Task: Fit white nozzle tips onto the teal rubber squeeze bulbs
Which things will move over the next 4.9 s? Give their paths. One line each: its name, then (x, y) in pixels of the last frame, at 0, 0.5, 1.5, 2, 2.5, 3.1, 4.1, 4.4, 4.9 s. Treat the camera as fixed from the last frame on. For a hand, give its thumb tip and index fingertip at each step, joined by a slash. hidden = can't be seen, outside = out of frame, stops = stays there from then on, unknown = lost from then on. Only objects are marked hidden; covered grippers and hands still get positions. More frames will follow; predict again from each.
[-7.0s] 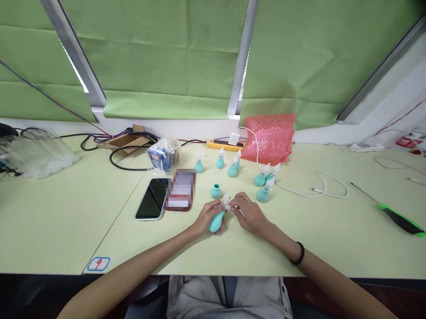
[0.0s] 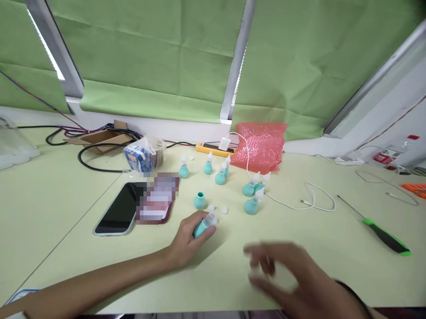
teal rubber squeeze bulb: (201, 229) (206, 231) (216, 248) (199, 216) stops
translucent white nozzle tip: (212, 217) (218, 221) (230, 221) (229, 217) (222, 215) hidden hidden hidden hidden
teal rubber squeeze bulb: (184, 172) (184, 172) (184, 172) (184, 172) (184, 172) (183, 173) (232, 247) (237, 239) (229, 243)
translucent white nozzle tip: (184, 160) (184, 160) (184, 160) (184, 160) (184, 160) (183, 160) (217, 231) (234, 221) (215, 232)
left hand: (214, 227)/(214, 229) (219, 231)/(218, 231) (226, 255)/(228, 245) (207, 218)/(208, 210) (203, 216)/(205, 208) (187, 159)/(187, 158) (213, 240)/(214, 235) (215, 241)/(212, 234) (216, 243)/(209, 246)
right hand: (258, 268)/(252, 247) (209, 221)/(219, 219) (224, 212)/(234, 225) (221, 216)/(235, 222) (219, 215)/(224, 210) (225, 214)/(226, 217) (220, 240)/(228, 247) (235, 230)/(232, 234) (217, 246)/(217, 241)

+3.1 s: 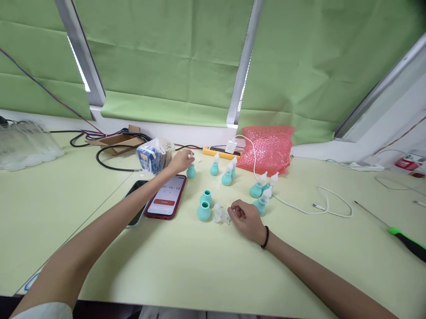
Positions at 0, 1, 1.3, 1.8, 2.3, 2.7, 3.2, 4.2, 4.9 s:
teal rubber squeeze bulb: (191, 171) (239, 244) (244, 235) (236, 239) (236, 242) (236, 240) (233, 246) (236, 247) (238, 248)
translucent white nozzle tip: (191, 158) (223, 224) (241, 214) (222, 226) (223, 226) (223, 225) (223, 224) (225, 224) (226, 225)
left hand: (195, 157)/(195, 156) (219, 232)/(221, 226) (221, 235)/(219, 228) (223, 236)/(216, 240) (218, 233)/(220, 238) (216, 232)/(220, 233) (218, 230)/(222, 226) (214, 227)/(221, 227) (217, 226)/(217, 228)
right hand: (231, 210)/(233, 213) (227, 234)/(234, 242) (242, 223)/(239, 228) (224, 240)/(224, 236) (225, 238)/(225, 240) (225, 237)/(226, 240) (223, 234)/(226, 241) (225, 232)/(231, 240) (226, 233)/(228, 240)

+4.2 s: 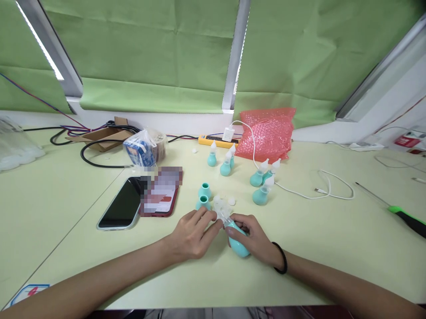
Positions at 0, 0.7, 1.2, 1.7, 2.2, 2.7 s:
teal rubber squeeze bulb: (238, 242) (240, 243) (240, 243) (246, 234) (238, 234) (234, 254)
translucent white nozzle tip: (226, 220) (227, 221) (226, 221) (237, 210) (220, 225) (218, 250)
left hand: (214, 225)/(222, 223) (217, 223)/(218, 225) (214, 224)/(220, 225) (212, 219)/(215, 222) (209, 224)/(215, 221) (228, 240)/(206, 254)
right hand: (226, 229)/(233, 236) (227, 230)/(230, 236) (226, 229)/(230, 236) (239, 223)/(238, 228) (227, 235)/(231, 231) (221, 265)/(230, 262)

